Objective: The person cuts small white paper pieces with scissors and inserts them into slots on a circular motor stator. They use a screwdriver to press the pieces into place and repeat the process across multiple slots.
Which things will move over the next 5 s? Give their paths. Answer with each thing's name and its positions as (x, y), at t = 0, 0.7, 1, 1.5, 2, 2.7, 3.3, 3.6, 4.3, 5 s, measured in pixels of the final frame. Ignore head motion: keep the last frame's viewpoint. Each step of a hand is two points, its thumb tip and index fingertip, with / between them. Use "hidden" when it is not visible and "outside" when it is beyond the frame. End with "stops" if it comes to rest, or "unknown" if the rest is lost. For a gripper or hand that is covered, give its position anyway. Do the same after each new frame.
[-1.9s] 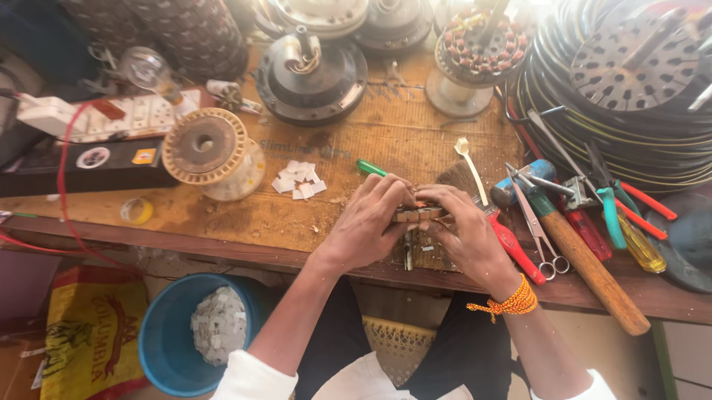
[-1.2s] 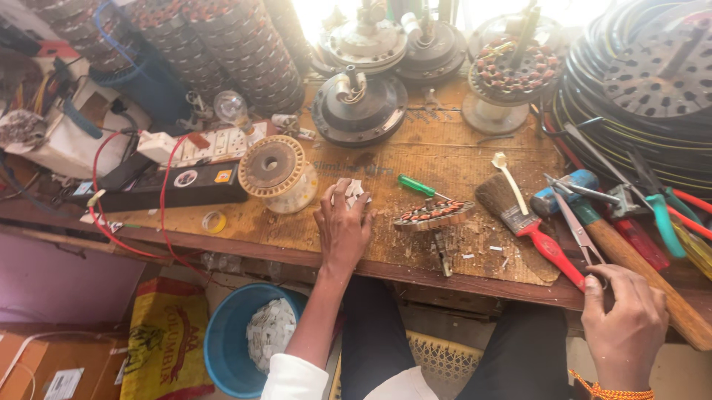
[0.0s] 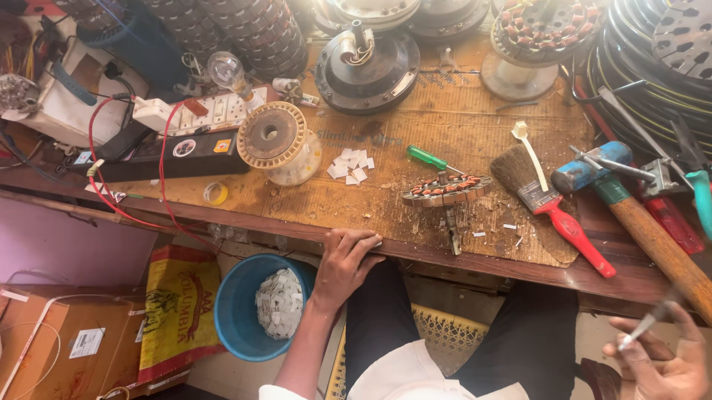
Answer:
steel scissors: (645, 324) (697, 371) (708, 370) (593, 322) (542, 301) (523, 309) (476, 320) (470, 320) (474, 319) (475, 324)
small white paper piece: (377, 244) (367, 228) (440, 295) (487, 310) (471, 313) (471, 303) (456, 275) stops
left hand: (380, 261)/(377, 242) (368, 229)/(371, 225) (444, 297)/(443, 291) (482, 312)/(481, 308) (473, 315)/(469, 309) (471, 303)/(470, 294) (450, 267)/(453, 265) (447, 265)/(450, 266) stops
right hand: (630, 341)/(666, 312) (658, 357)/(671, 357) (656, 354)/(669, 350) (506, 335)/(517, 304) (479, 320)/(486, 309) (469, 305)/(483, 298) (478, 389)/(455, 356) (471, 388)/(459, 364) (480, 390)/(463, 360) (480, 387)/(476, 373)

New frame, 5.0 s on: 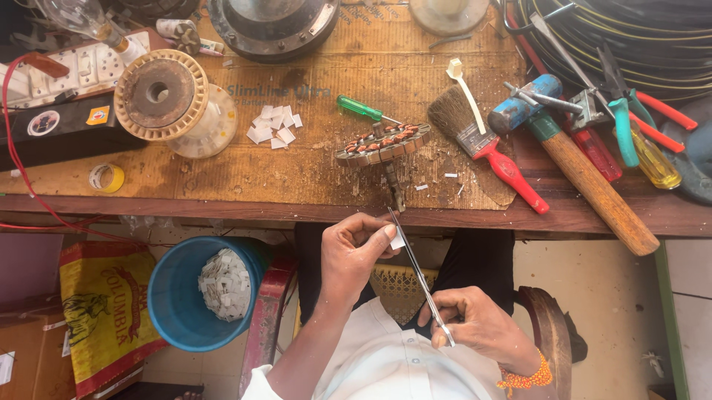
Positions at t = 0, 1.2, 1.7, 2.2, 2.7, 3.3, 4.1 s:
steel scissors: (424, 283) (488, 256) (492, 268) (425, 272) (413, 282) (421, 287) (419, 282)
small white paper piece: (397, 239) (420, 272) (408, 258) (395, 243) stops
left hand: (392, 227)/(393, 229) (428, 276)/(422, 268) (420, 278)/(421, 267) (387, 238)/(388, 231) (387, 232)/(389, 226) (393, 242)/(394, 234) (390, 237)/(391, 226)
right hand: (433, 342)/(428, 328) (428, 283)/(432, 270) (426, 272)/(438, 262) (418, 321)/(402, 285) (420, 343)/(398, 308) (422, 353)/(402, 310) (423, 342)/(410, 316)

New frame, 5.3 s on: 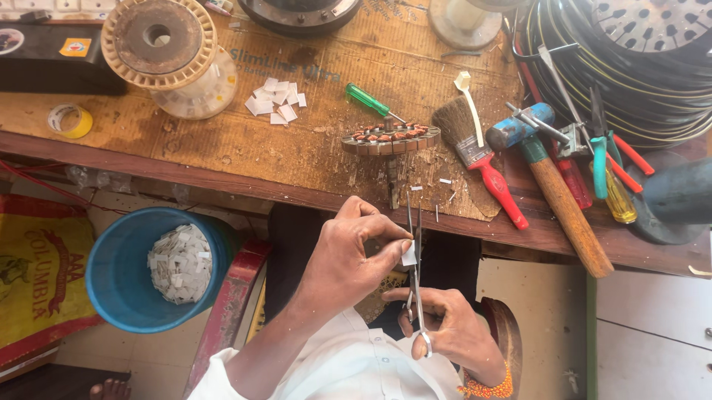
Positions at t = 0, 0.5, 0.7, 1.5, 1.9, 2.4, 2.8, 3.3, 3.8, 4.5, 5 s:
steel scissors: (416, 283) (414, 278) (489, 260) (518, 234) (415, 280) (416, 279) (412, 280) (456, 253) (481, 189) (459, 186) (459, 186)
small white paper piece: (408, 253) (405, 253) (410, 250) (434, 257) (407, 229) (407, 235) (404, 235) (378, 227) (381, 250) (397, 259) (397, 249)
left hand: (404, 247)/(406, 239) (402, 243)/(402, 237) (406, 244)/(406, 236) (424, 258)/(429, 242) (398, 227)/(401, 223) (402, 231)/(405, 230) (399, 231)/(401, 230) (375, 223)/(376, 224) (375, 250)/(376, 247) (392, 257)/(393, 256) (391, 256)/(390, 248)
right hand: (408, 352)/(387, 303) (405, 345)/(402, 321) (439, 317)/(426, 266) (443, 259)/(449, 242) (406, 342)/(393, 292) (406, 346)/(391, 296) (403, 340)/(391, 299) (446, 299)/(443, 265) (503, 214)/(501, 191) (402, 266)/(409, 257) (403, 259)/(406, 249)

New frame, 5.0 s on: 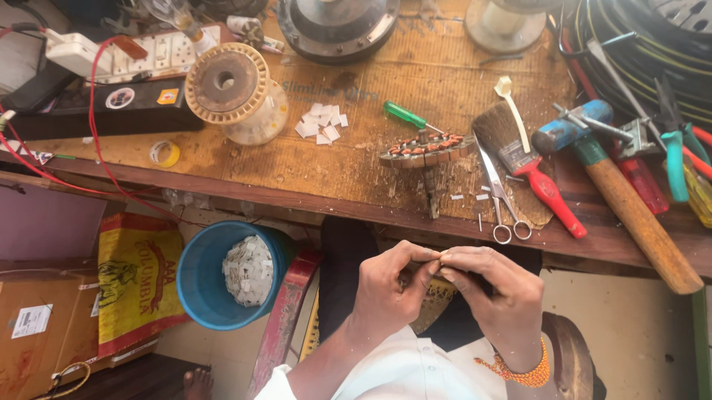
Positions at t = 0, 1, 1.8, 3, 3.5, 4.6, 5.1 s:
circular motor stator with copper coils and shaft: (426, 151) (426, 151) (426, 151) (426, 151) (426, 151) (449, 170) (444, 161)
small white paper piece: (442, 257) (468, 260) (451, 279) (459, 278) (455, 287) (474, 178) (458, 182)
left hand: (436, 264)/(435, 256) (457, 268)/(458, 255) (443, 277)/(445, 271) (450, 288)/(457, 264) (459, 294)/(451, 284) (449, 177)/(454, 151) (445, 175)/(456, 130)
right hand: (449, 267)/(451, 257) (470, 255)/(477, 242) (453, 283)/(462, 275) (469, 275)/(469, 270) (464, 284)/(460, 283) (481, 178)/(488, 171) (462, 176)/(472, 175)

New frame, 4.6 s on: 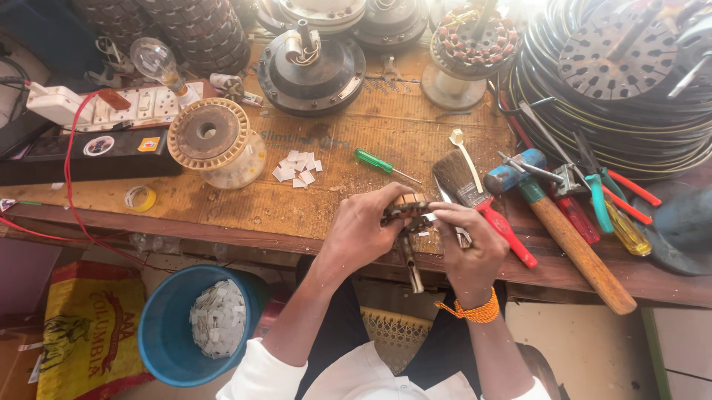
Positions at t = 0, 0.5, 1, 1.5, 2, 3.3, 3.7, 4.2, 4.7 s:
circular motor stator with copper coils and shaft: (408, 210) (404, 202) (400, 203) (403, 202) (398, 196) (398, 251) (393, 241) (390, 229) (388, 204)
small white paper piece: (429, 217) (416, 217) (414, 231) (424, 215) (410, 218) (439, 206) (413, 194) (407, 186) (430, 192)
left hand: (409, 216)/(412, 193) (406, 214)/(413, 176) (409, 212)/(415, 190) (409, 211)/(410, 191) (406, 202)/(407, 184) (389, 270)/(398, 240) (387, 272)/(380, 245) (389, 250)/(374, 235) (392, 222)/(368, 181)
right hand: (435, 216)/(440, 210) (420, 215)/(428, 214) (421, 229)/(429, 227) (430, 215)/(438, 212) (421, 218)/(423, 215) (437, 210)/(443, 209) (416, 203)/(417, 203) (413, 196)/(415, 195) (430, 203)/(436, 201)

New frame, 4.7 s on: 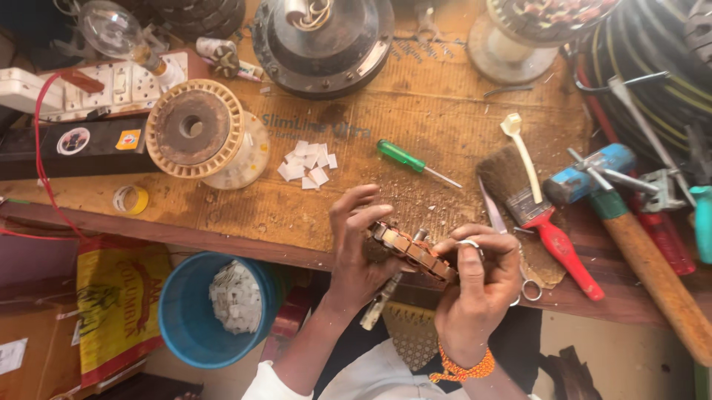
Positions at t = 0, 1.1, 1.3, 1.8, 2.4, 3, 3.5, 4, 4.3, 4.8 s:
circular motor stator with copper coils and shaft: (413, 251) (434, 298) (442, 301) (433, 298) (437, 290) (429, 284) (430, 283) (424, 294) (427, 292) (417, 282)
small white paper piece: (469, 243) (450, 160) (450, 156) (451, 149) stops
green-handled screwdriver: (416, 163) (416, 163) (411, 165) (590, 187) (533, 304) (578, 262) (511, 282) (522, 315) (511, 313) (568, 272)
left hand: (417, 267)/(388, 212) (406, 311)/(426, 265) (415, 305)/(425, 282) (424, 313)/(433, 284) (417, 298)/(430, 280) (426, 290)/(429, 268) (424, 293)/(429, 270) (411, 302)/(422, 279) (414, 301)/(419, 280) (418, 292)/(413, 268)
right hand: (468, 247)/(476, 243) (454, 178)/(450, 162) (414, 188)/(409, 161) (567, 213)/(556, 182) (477, 323)/(500, 305) (518, 316)/(525, 276) (452, 309)/(464, 289) (454, 328)/(475, 315) (453, 323)/(480, 314) (527, 303)/(540, 284)

